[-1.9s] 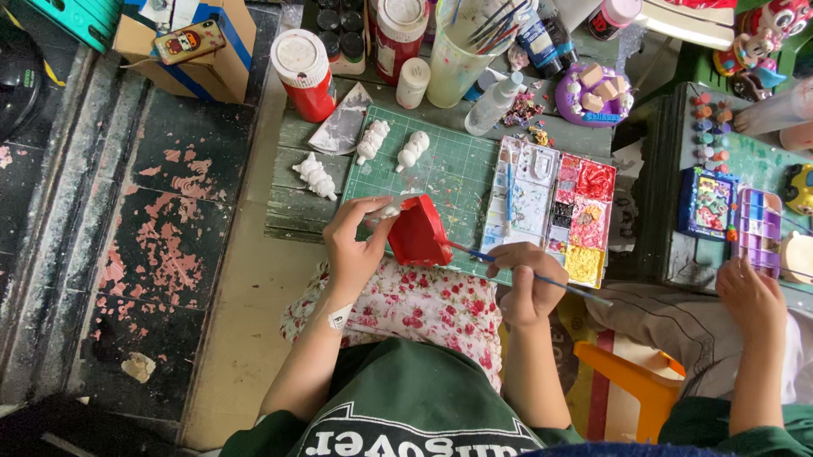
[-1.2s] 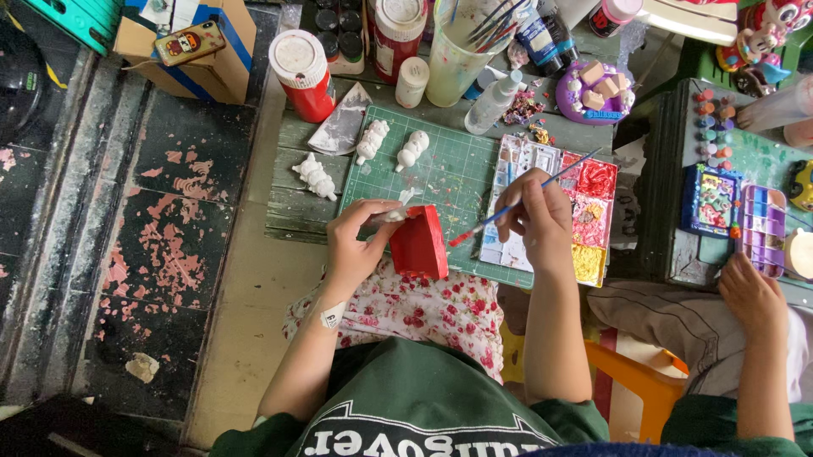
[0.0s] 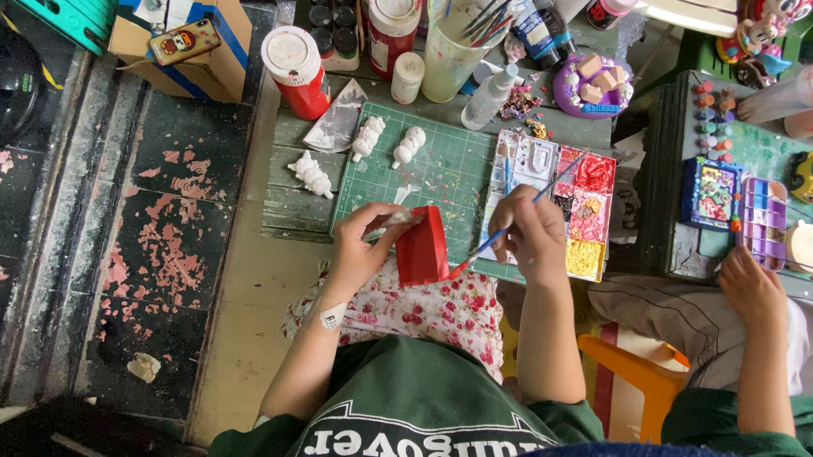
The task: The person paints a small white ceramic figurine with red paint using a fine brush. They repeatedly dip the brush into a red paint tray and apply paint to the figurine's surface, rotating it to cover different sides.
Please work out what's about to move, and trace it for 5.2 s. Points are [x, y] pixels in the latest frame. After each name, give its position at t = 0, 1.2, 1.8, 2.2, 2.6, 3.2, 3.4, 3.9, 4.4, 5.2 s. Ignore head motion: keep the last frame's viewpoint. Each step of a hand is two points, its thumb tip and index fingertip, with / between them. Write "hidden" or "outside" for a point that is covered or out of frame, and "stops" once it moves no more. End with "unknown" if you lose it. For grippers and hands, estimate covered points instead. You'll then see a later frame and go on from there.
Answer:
red and white ceramic figurine stand: [420, 244] [417, 228] [406, 238] [393, 231] [397, 239] [395, 238] [358, 232] [243, 249] [23, 260] [20, 304]
fine blue paintbrush: [518, 217] [498, 245] [481, 222] [464, 291] [494, 258] [480, 223] [438, 206] [322, 207] [92, 181] [71, 221]
left hand: [402, 223]/[402, 208] [428, 213]/[437, 201] [418, 214]/[430, 199] [400, 226]/[399, 206] [388, 228]/[377, 225] [383, 228]/[375, 222] [347, 222]/[337, 216] [224, 238]/[219, 234] outside outside
right hand: [528, 199]/[510, 222] [506, 240]/[490, 234] [493, 206]/[468, 223] [460, 277]/[446, 276] [501, 249]/[478, 266] [490, 206]/[468, 226] [447, 192]/[426, 209] [337, 183]/[320, 204] [80, 183]/[84, 177] [62, 233]/[58, 227]

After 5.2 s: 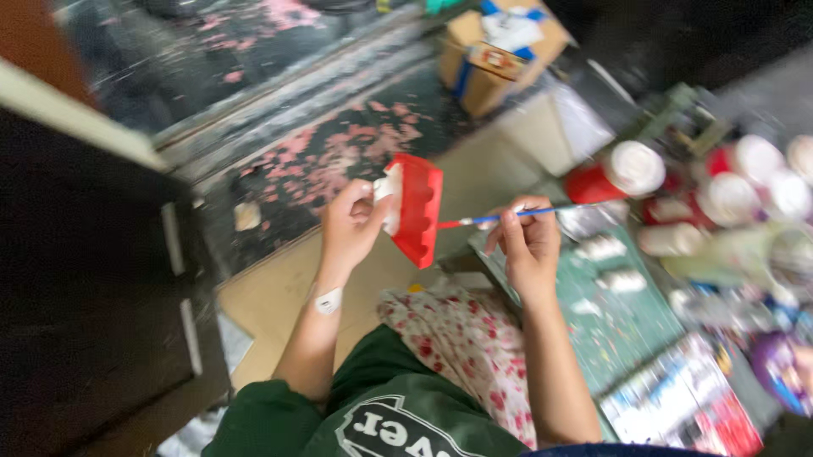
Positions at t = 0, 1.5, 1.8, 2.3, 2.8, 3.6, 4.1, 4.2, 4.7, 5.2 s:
red and white ceramic figurine stand: [412, 209] [618, 394] [627, 398] [631, 404] [650, 408] [686, 391] [685, 389] [689, 392] [682, 396] [724, 381]
fine blue paintbrush: [527, 213] outside outside outside outside outside [736, 448] [735, 443] [717, 435] outside
left hand: [392, 197]/[381, 194] [614, 374]/[610, 356] [625, 376]/[622, 361] [626, 378]/[626, 361] [642, 378]/[644, 364] [673, 366]/[671, 355] [675, 366]/[678, 357] [678, 369]/[682, 360] [676, 372]/[673, 364] [696, 373]/[710, 373]
right hand: [510, 212]/[513, 207] outside outside outside outside outside [747, 442]/[736, 441] [723, 425]/[714, 426] [698, 418]/[701, 418] outside/[755, 456]

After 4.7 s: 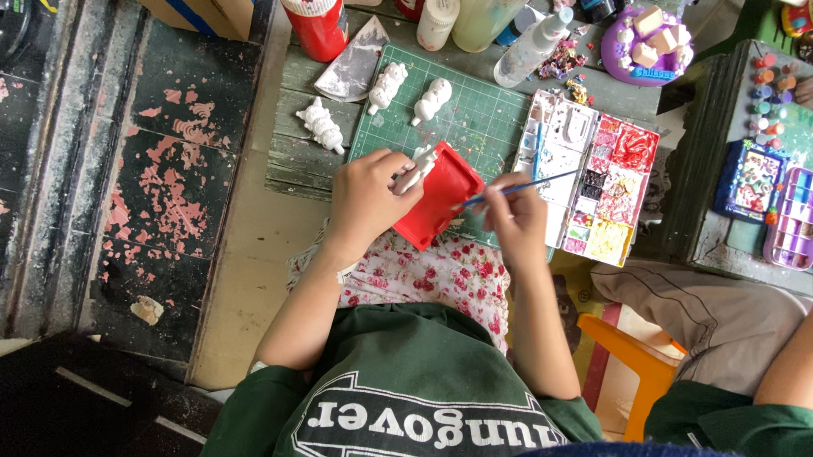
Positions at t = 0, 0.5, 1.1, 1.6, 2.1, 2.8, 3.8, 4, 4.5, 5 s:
red and white ceramic figurine stand: [436, 194] [438, 158] [439, 103] [426, 115] [429, 160] [443, 158] [438, 169] stops
fine blue paintbrush: [511, 190] [540, 191] outside outside [489, 189] [494, 175] [484, 173] [514, 162] [498, 149] [502, 137]
left hand: [418, 178]/[407, 174] [420, 169]/[419, 162] [411, 130]/[415, 115] [402, 138]/[408, 128] [415, 170]/[424, 158] [425, 171]/[437, 159] [429, 150]/[431, 139] [422, 149]/[420, 141] [423, 157]/[418, 147] [424, 157]/[417, 146]
right hand: [490, 189]/[493, 187] [546, 185]/[543, 183] outside outside [503, 184]/[491, 186] [498, 166]/[487, 171] [486, 163]/[481, 168] [517, 152]/[509, 156] [500, 137]/[492, 143] [505, 128]/[499, 133]

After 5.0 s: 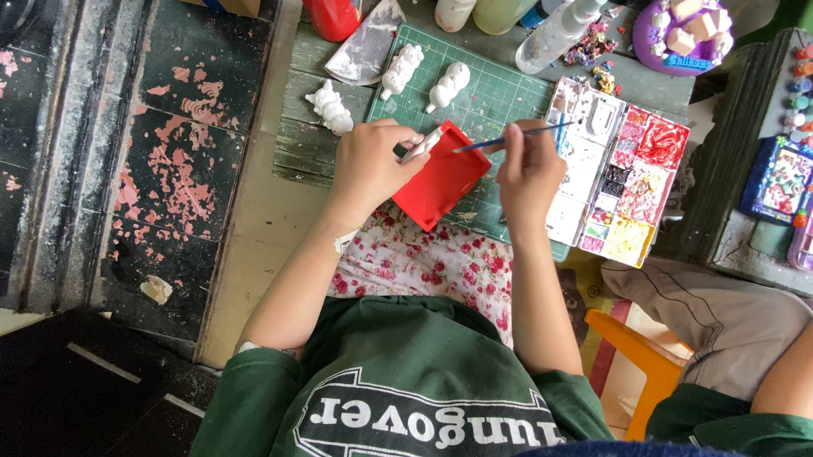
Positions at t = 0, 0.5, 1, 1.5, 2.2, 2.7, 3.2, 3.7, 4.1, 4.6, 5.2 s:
fine blue paintbrush: [511, 137] [478, 152] [455, 199] [373, 159] [380, 160] [376, 160] [374, 164] [442, 194] [493, 165] [531, 135] [505, 150]
clear spray bottle: [558, 36] [558, 36] [558, 36] [588, 29] [507, 186] [506, 156] [533, 48] stops
left hand: [426, 156]/[419, 144] [425, 155]/[414, 145] [437, 211]/[440, 188] [405, 182]/[400, 173] [404, 183]/[401, 178] [401, 180]/[395, 175] [400, 179]/[395, 176] [448, 203]/[441, 193] [420, 180]/[403, 142] [422, 170]/[410, 152] [424, 164]/[419, 148]
right hand: [514, 127]/[508, 132] [477, 141]/[474, 146] [446, 196]/[462, 197] [549, 32]/outside [487, 187]/[465, 152] [493, 147]/[478, 114] [509, 43]/outside [456, 217]/[458, 182] [502, 152]/[488, 161] [533, 125]/[517, 135] [502, 141]/[491, 147]

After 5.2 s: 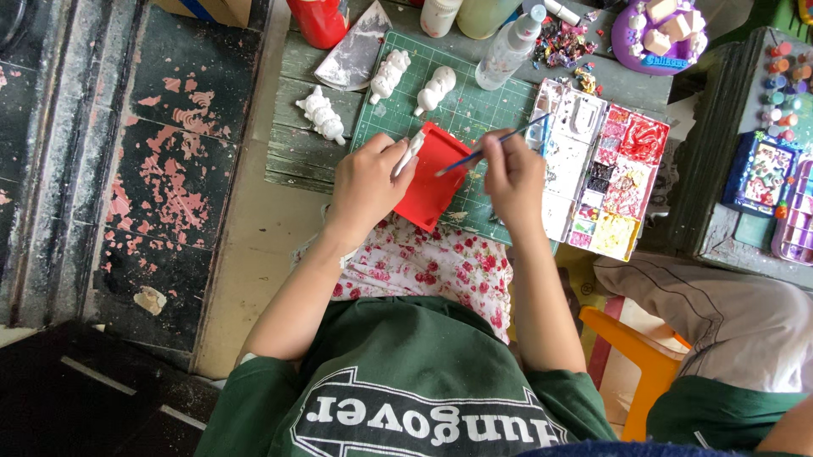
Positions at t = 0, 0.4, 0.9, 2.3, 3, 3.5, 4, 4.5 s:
red and white ceramic figurine stand: [429, 175] [446, 170] [454, 159] [452, 144] [448, 144] [444, 151] [435, 154] [426, 150]
fine blue paintbrush: [492, 146] [475, 169] [478, 216] [474, 216] [477, 216] [483, 217] [460, 236] [451, 236]
left hand: [414, 161]/[409, 145] [421, 161]/[419, 143] [415, 154]/[408, 137] [405, 144]/[398, 129] [401, 141]/[394, 120] [400, 147]/[395, 127] [395, 150]/[385, 138] [387, 147]/[380, 134]
right hand: [488, 137]/[479, 143] [472, 163]/[469, 163] [465, 205]/[468, 208] [469, 203]/[464, 205] [472, 200]/[464, 205] [486, 206]/[472, 211] [447, 223]/[453, 225] [440, 224]/[443, 227]

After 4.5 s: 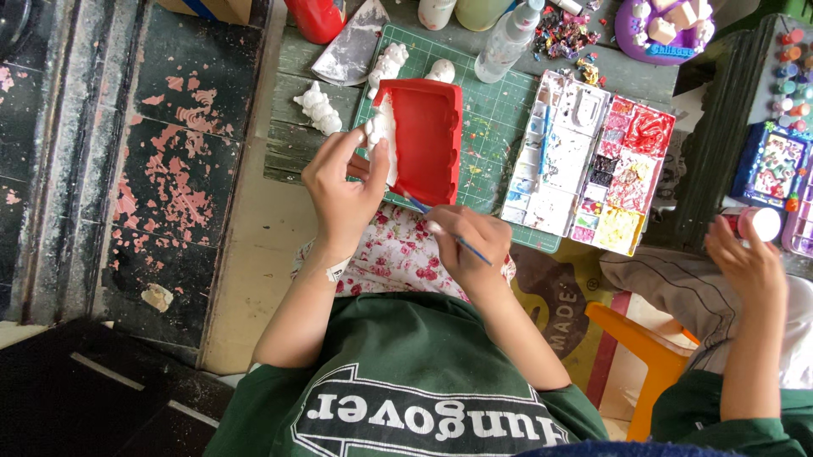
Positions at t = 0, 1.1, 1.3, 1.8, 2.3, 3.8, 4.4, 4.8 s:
red and white ceramic figurine stand: [417, 141] [422, 158] [423, 165] [425, 173] [434, 183] [433, 213] [428, 217] [428, 230]
fine blue paintbrush: [446, 228] [494, 197] [493, 192] [489, 182] [482, 189] [505, 169] [523, 159] [508, 148]
left hand: [381, 140]/[374, 127] [391, 153]/[384, 134] [397, 158]/[392, 141] [402, 164]/[396, 146] [408, 170]/[403, 154] [419, 184]/[414, 173] [414, 189]/[414, 178] [417, 200]/[419, 189]
right hand: [435, 217]/[437, 220] [499, 192]/[499, 188] [486, 184]/[487, 183] [485, 174]/[485, 171] [477, 181]/[475, 178] [490, 160]/[490, 162] [515, 155]/[509, 163] [493, 148]/[492, 159]

